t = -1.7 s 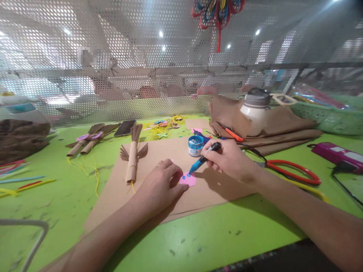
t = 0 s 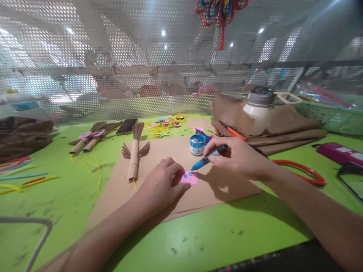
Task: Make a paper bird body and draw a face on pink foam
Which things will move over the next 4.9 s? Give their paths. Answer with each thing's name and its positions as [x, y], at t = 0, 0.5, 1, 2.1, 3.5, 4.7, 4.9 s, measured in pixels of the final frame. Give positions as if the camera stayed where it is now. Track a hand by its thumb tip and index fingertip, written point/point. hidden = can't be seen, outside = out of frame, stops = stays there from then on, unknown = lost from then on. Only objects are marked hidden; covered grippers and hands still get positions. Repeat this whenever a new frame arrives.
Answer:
black marker with blue tip: [209, 157] [215, 150] [207, 155] [208, 158] [209, 156] [208, 159] [209, 155]
right hand: [211, 160]/[206, 159] [212, 149]/[213, 151] [204, 153]/[204, 156] [206, 158]/[205, 160] [207, 155]/[207, 157] [207, 158]/[208, 161] [206, 152]/[208, 157]

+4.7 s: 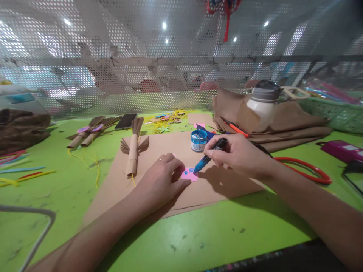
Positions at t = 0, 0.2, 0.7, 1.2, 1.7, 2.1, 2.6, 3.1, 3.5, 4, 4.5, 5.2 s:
black marker with blue tip: [210, 155] [211, 151] [207, 154] [208, 156] [208, 155] [209, 156] [211, 154] [211, 152] [210, 154] [211, 153] [211, 155] [215, 144]
right hand: [208, 153]/[210, 157] [207, 147]/[209, 152] [204, 151]/[204, 155] [205, 155]/[206, 159] [205, 153]/[205, 156] [208, 154]/[207, 159] [208, 152]/[210, 157] [209, 150]/[210, 156] [207, 152]/[209, 158] [209, 150]/[210, 155] [208, 152]/[210, 159] [211, 140]/[214, 144]

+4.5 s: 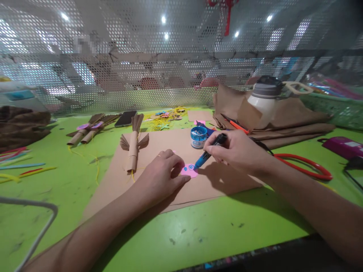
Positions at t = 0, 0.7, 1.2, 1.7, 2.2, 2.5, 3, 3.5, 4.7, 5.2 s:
black marker with blue tip: [210, 151] [214, 140] [222, 117] [204, 125] [229, 107] [211, 147] [208, 151] [207, 152] [209, 152] [212, 149]
right hand: [207, 149]/[209, 155] [210, 136]/[213, 140] [224, 106]/[228, 115] [195, 125]/[205, 128] [229, 101]/[233, 109] [212, 139]/[212, 144] [205, 148]/[208, 151] [204, 149]/[207, 153] [206, 148]/[209, 152] [210, 145]/[211, 149]

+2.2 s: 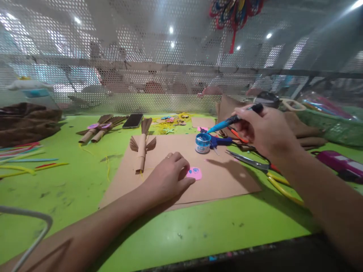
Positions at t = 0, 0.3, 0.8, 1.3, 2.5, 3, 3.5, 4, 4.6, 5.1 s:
black marker with blue tip: [234, 119] [217, 152] [213, 156] [212, 157] [214, 157] [217, 154] stops
right hand: [234, 113]/[237, 120] [218, 145]/[218, 149] [211, 153]/[213, 156] [210, 154]/[212, 157] [212, 153]/[215, 157] [216, 150]/[216, 154] stops

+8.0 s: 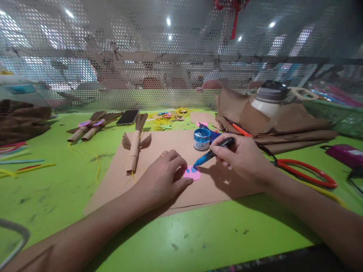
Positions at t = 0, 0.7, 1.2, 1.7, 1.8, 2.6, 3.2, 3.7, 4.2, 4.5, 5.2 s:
right hand: [211, 150]/[213, 152] [210, 154]/[212, 157] [211, 153]/[211, 156] [215, 151]/[215, 153] [213, 153]/[213, 155] [215, 151]/[216, 155] [219, 146]/[219, 150] [212, 152]/[214, 156] [214, 150]/[217, 153] [213, 150]/[215, 153] [215, 148]/[217, 153]

